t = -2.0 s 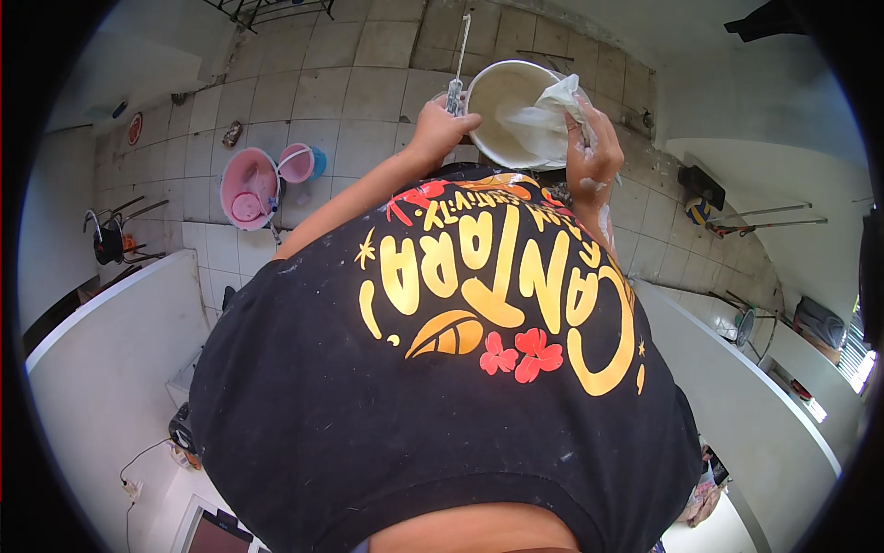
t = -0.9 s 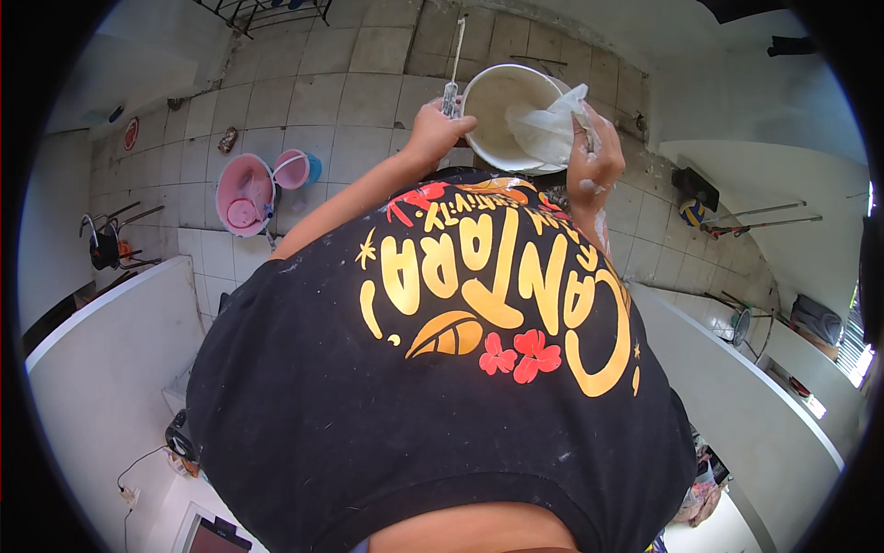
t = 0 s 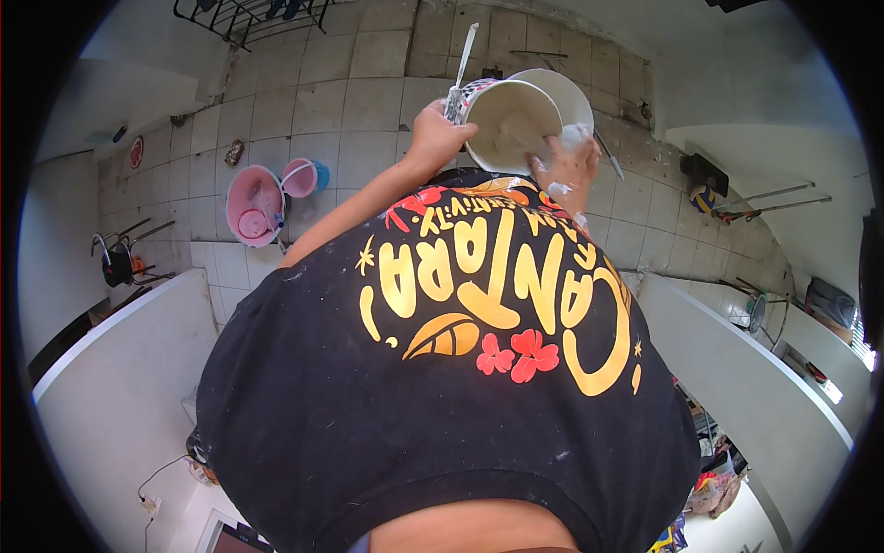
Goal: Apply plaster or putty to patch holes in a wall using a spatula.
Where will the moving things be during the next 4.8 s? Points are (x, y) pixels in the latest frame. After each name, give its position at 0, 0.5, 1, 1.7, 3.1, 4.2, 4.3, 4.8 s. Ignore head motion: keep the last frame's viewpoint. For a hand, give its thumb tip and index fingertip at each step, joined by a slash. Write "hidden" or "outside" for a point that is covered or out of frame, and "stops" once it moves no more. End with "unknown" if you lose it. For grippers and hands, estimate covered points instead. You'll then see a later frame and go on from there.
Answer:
white printed paper tub: (510, 126) (502, 118) (496, 103) (492, 78) (565, 105) (391, 86) (360, 81) (333, 55)
plaster-covered putty knife: (459, 83) (442, 79) (431, 71) (421, 49) (502, 64) (322, 77) (295, 83) (269, 74)
clear plastic powder bag: (555, 138) (545, 123) (562, 101) (724, 87) (571, 197) hidden hidden hidden
left hand: (471, 128)/(464, 118) (462, 123)/(457, 117) (456, 109)/(453, 108) (452, 89)/(450, 82) (530, 111)/(525, 99) (356, 106)/(354, 95) (325, 108)/(323, 97) (296, 86)/(300, 86)
right hand: (532, 160)/(551, 134) (542, 142)/(546, 130) (578, 119)/(582, 108) (765, 119)/(746, 82) (572, 208)/(576, 206) (533, 127)/(538, 123) (431, 106)/(439, 105) (364, 77)/(374, 64)

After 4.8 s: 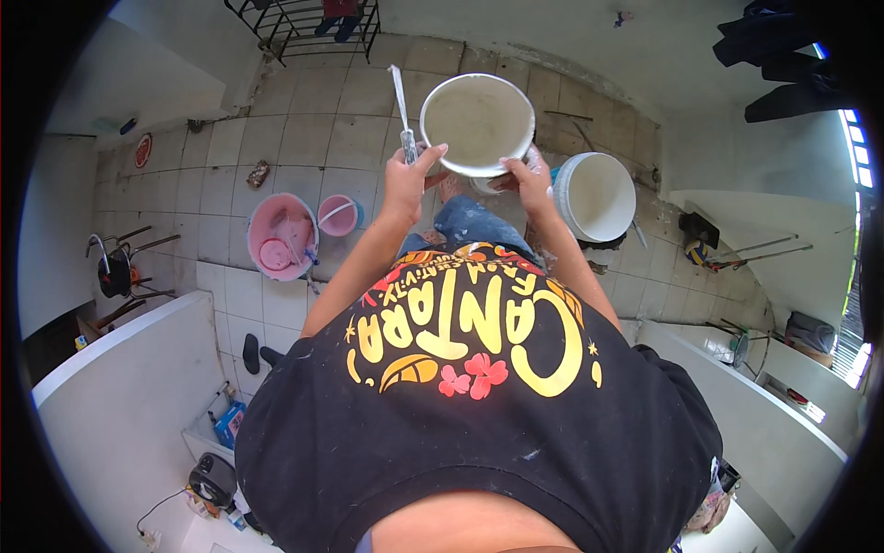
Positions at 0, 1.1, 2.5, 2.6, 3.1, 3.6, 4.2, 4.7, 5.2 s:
white printed paper tub: (478, 126) (544, 24) (586, 43) (593, 51) (597, 49) (596, 44) stops
plaster-covered putty knife: (405, 122) outside (563, 34) (565, 35) (577, 43) (575, 39) (576, 32) stops
left hand: (440, 147)/(436, 146) outside/(509, 5) (579, 37)/(568, 46) (586, 44)/(576, 53) (590, 48)/(584, 53) (589, 43)/(583, 48) stops
right hand: (506, 159)/(506, 143) (572, 46)/(567, 42) (630, 32)/(640, 39) (627, 29)/(640, 35) (617, 26)/(624, 29) stops

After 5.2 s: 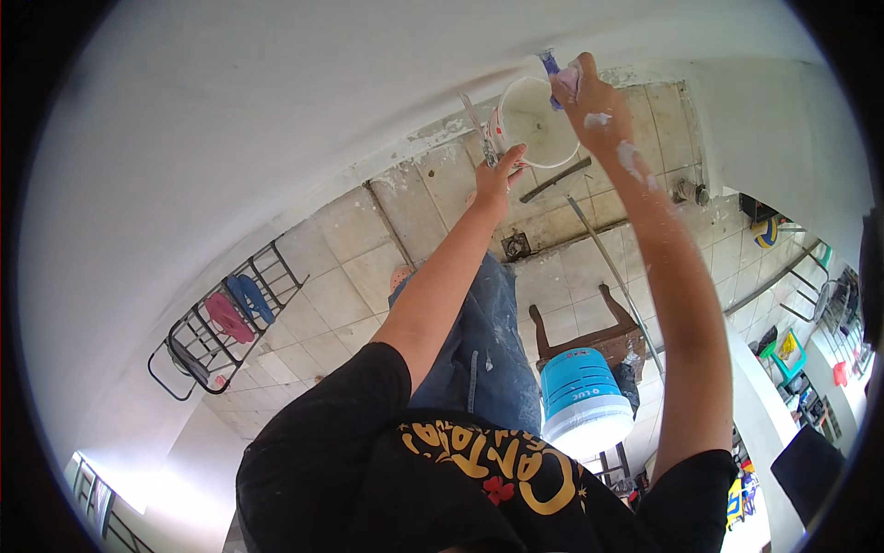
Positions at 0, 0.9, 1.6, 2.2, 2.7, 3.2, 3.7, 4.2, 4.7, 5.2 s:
white printed paper tub: (535, 123) (479, 315) (361, 549) (435, 410) (424, 444) (440, 430) (445, 390) (449, 324) (434, 334) (434, 312)
plaster-covered putty knife: (482, 134) (385, 254) (328, 538) (465, 349) (563, 451) (497, 457) (421, 457) (479, 417) outside (407, 496)
pink tap knob: (568, 80) (499, 239) stops
left hand: (519, 148)/(514, 149) (408, 323)/(413, 288) outside/(344, 497) (431, 389)/(451, 358) (397, 437)/(425, 383) (392, 389)/(405, 366) (428, 355)/(482, 352) (350, 189)/(457, 237) (324, 229)/(439, 264) (370, 240)/(447, 277)
right hand: (557, 81)/(579, 72) (538, 374)/(565, 355) (449, 539)/(472, 500) (495, 356)/(483, 324) (566, 462)/(562, 438) (472, 451)/(493, 412) (467, 471)/(489, 422) (464, 431)/(489, 424) outside (418, 505)/(442, 518)

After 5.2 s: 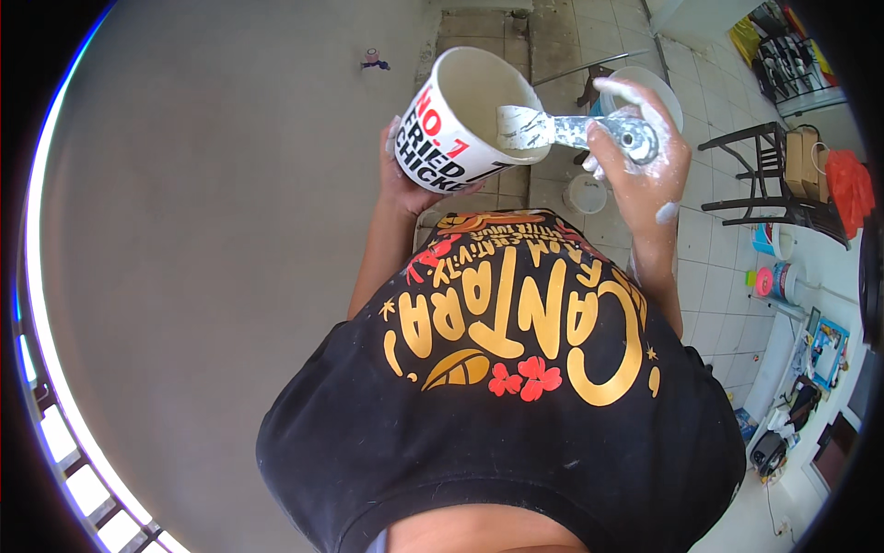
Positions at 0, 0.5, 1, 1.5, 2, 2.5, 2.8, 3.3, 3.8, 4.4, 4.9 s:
white printed paper tub: (467, 120) (506, 132) (519, 131) (506, 131) (500, 131) (500, 130) (510, 139) (506, 141) (504, 144) (510, 139) (502, 135)
plaster-covered putty knife: (577, 133) (604, 132) (605, 121) (573, 113) (571, 113) (576, 130) (583, 130) (572, 136) (574, 134) (590, 120) (591, 111)
right hand: (591, 125)/(601, 96) (599, 130)/(622, 113) (604, 108)/(624, 100) (572, 99)/(589, 92) (563, 103)/(587, 92) (578, 120)/(600, 110) (586, 123)/(610, 113) (574, 127)/(598, 115) (577, 128)/(601, 116) (587, 105)/(613, 98) (596, 100)/(619, 90)

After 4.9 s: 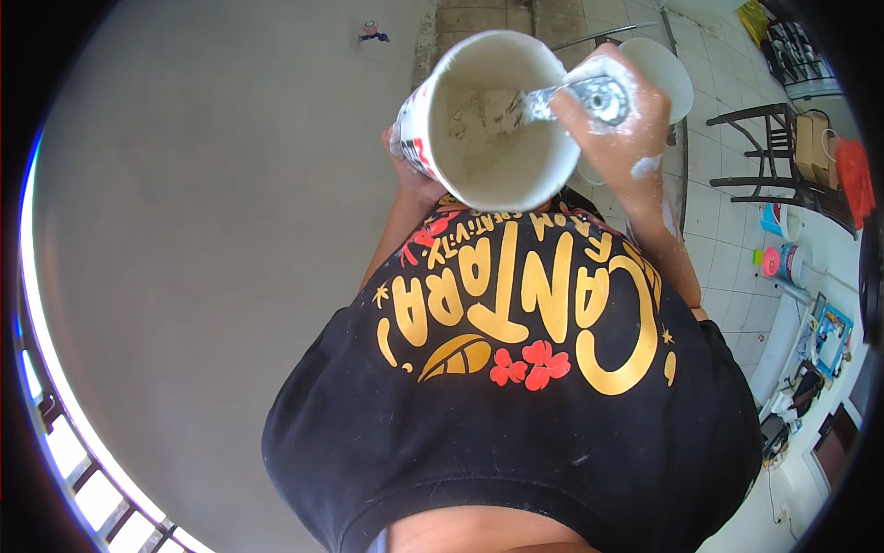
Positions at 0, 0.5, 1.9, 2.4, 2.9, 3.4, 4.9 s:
white printed paper tub: (492, 122) (496, 114) (493, 116) (505, 129) (507, 136) (516, 199) (452, 140)
plaster-covered putty knife: (551, 104) (574, 99) (580, 124) (571, 125) (564, 123) (558, 180) (466, 116)
pink tap knob: (370, 29) (370, 29) (370, 29) (370, 29) (370, 29) (370, 29) (421, 115)
left hand: (388, 121)/(445, 92) (409, 116)/(456, 104) (392, 116)/(446, 88) (414, 127)/(460, 98) (421, 162)/(462, 116) (459, 224)/(476, 190) (427, 168)/(435, 144)
right hand: (555, 94)/(575, 84) (581, 93)/(596, 84) (595, 150)/(604, 122) (578, 135)/(592, 118) (686, 102)/(692, 60) (470, 134)/(449, 75) (426, 123)/(407, 114)

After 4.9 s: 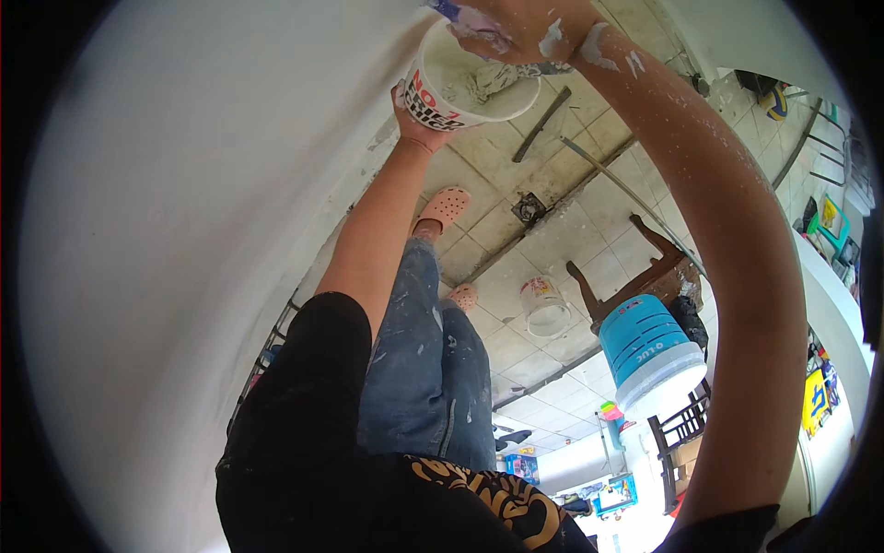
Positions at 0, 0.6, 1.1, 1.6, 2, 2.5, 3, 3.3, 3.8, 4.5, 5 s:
white printed paper tub: (467, 80) (467, 87) (463, 111) (490, 399) outside outside outside outside outside outside outside
plaster-covered putty knife: (514, 75) (510, 83) (489, 112) (554, 416) outside outside outside outside outside outside outside
left hand: (403, 82)/(444, 63) (400, 85)/(441, 67) (402, 103)/(441, 90) (384, 367)/(463, 349) outside outside outside outside outside outside outside
right hand: (470, 40)/(460, 0) (456, 37)/(450, 0) (449, 0)/outside (564, 484)/(608, 440) outside outside outside outside outside outside outside

